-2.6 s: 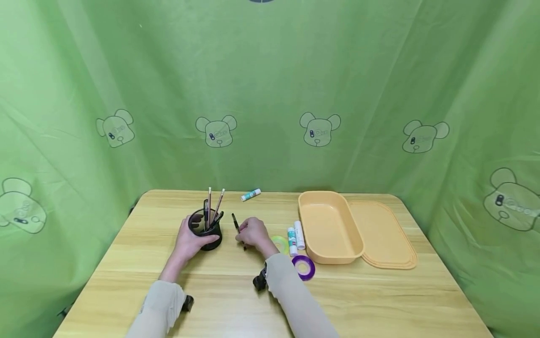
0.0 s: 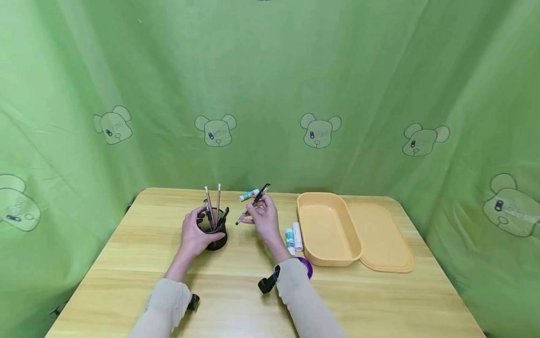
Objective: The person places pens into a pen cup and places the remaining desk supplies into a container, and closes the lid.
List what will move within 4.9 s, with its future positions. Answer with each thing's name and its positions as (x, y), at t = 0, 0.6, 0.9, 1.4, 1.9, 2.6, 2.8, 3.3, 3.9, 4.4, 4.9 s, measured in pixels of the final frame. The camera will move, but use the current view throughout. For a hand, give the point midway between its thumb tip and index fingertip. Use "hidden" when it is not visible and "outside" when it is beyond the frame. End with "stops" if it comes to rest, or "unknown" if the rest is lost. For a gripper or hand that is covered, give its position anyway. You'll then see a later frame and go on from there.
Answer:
black pen: (252, 204) (252, 202) (251, 203) (247, 205) (243, 209) (236, 217) stops
black mesh pen cup: (214, 230) (223, 228) stops
left hand: (228, 220) (235, 219) (238, 221) stops
right hand: (263, 200) (263, 200) (261, 201) (258, 205) (255, 207) (249, 211) stops

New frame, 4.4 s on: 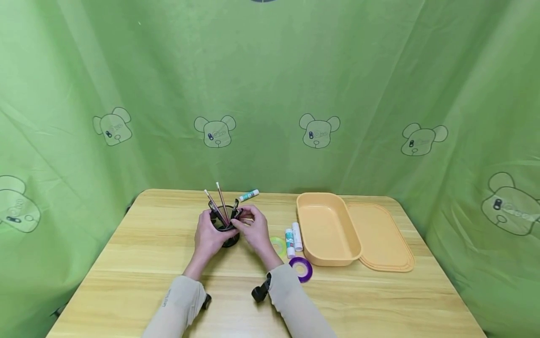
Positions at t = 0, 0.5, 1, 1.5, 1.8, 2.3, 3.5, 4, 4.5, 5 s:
black pen: (235, 217) (235, 216) (235, 217) (230, 215) (226, 215) stops
black mesh pen cup: (224, 226) (224, 226) (224, 226) (220, 226) (216, 225) (212, 225) stops
left hand: (241, 220) (241, 220) (241, 220) (235, 219) (231, 219) (223, 216) (272, 210) (276, 204) (272, 193) (266, 193)
right hand: (249, 214) (251, 212) (254, 211) (281, 199) (306, 196) (341, 196) (368, 220) (366, 223) stops

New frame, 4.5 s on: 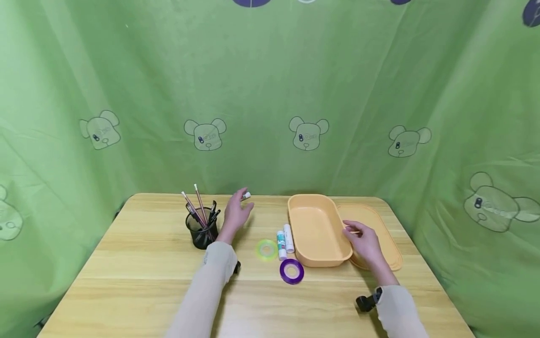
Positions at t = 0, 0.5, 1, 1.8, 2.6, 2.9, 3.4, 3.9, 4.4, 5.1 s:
teal and white glue stick: (245, 196) (243, 196) (245, 200) (252, 198) (263, 196) (270, 196) (288, 198) (302, 202) (303, 209) (298, 214)
left hand: (263, 195) (257, 195) (255, 202) (261, 200) (271, 200) (278, 200) (295, 202) (309, 206) stops

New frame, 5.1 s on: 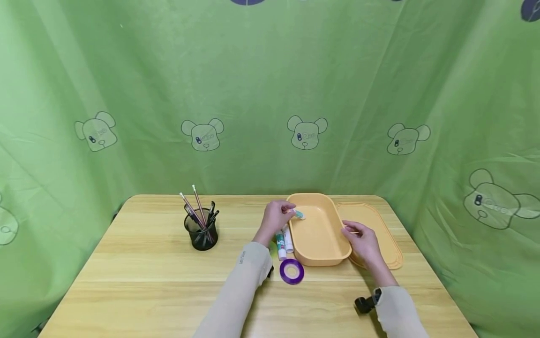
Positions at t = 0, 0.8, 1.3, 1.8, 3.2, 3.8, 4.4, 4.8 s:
teal and white glue stick: (298, 214) (327, 232) stops
teal and white glue stick: (281, 245) (281, 245) (281, 245) (281, 245) (281, 245) (280, 240) (283, 224) (294, 222)
left hand: (308, 209) (307, 209) (302, 207) (292, 215) (294, 242) (294, 239) (297, 223) (307, 221)

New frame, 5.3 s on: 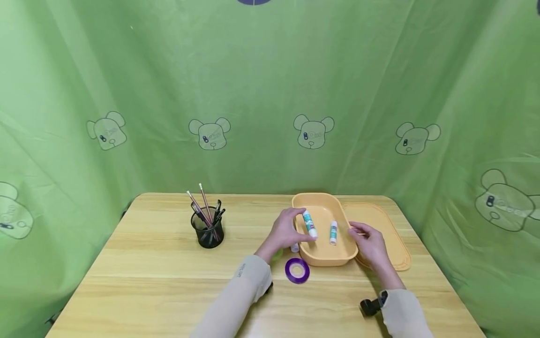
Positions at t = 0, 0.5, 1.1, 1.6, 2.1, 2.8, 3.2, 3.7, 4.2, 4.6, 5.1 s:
teal and white glue stick: (310, 224) (310, 225) (301, 233) stops
yellow-green tape roll: (277, 253) (277, 253) (277, 253) (277, 253) (277, 253) (277, 253) (277, 253) (270, 249) (272, 248) (275, 241) (285, 234)
left hand: (323, 222) (324, 224) (323, 223) (321, 220) (304, 222) (287, 243) (285, 246) (287, 248) (289, 244) (291, 238) (300, 231)

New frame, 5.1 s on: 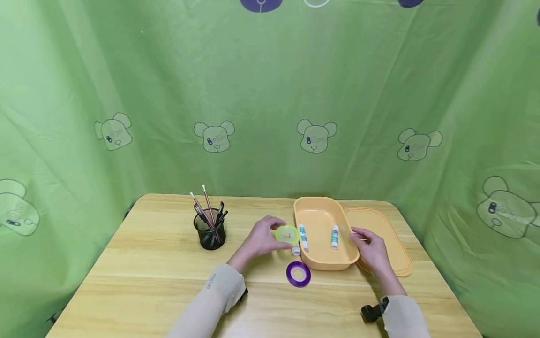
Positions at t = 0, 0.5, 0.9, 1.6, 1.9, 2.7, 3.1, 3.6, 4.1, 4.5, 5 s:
yellow-green tape roll: (287, 236) (303, 234) (317, 239) (325, 243) (325, 247) (324, 252) stops
white glue stick: (295, 248) (295, 248) (295, 248) (295, 248) (295, 248) (295, 248) (295, 248) (295, 248) (295, 248) (292, 238) (291, 238)
left hand: (302, 234) (319, 234) (332, 238) (338, 241) (338, 244) (339, 242) (335, 235) (312, 228) (310, 259) (311, 269) (311, 273)

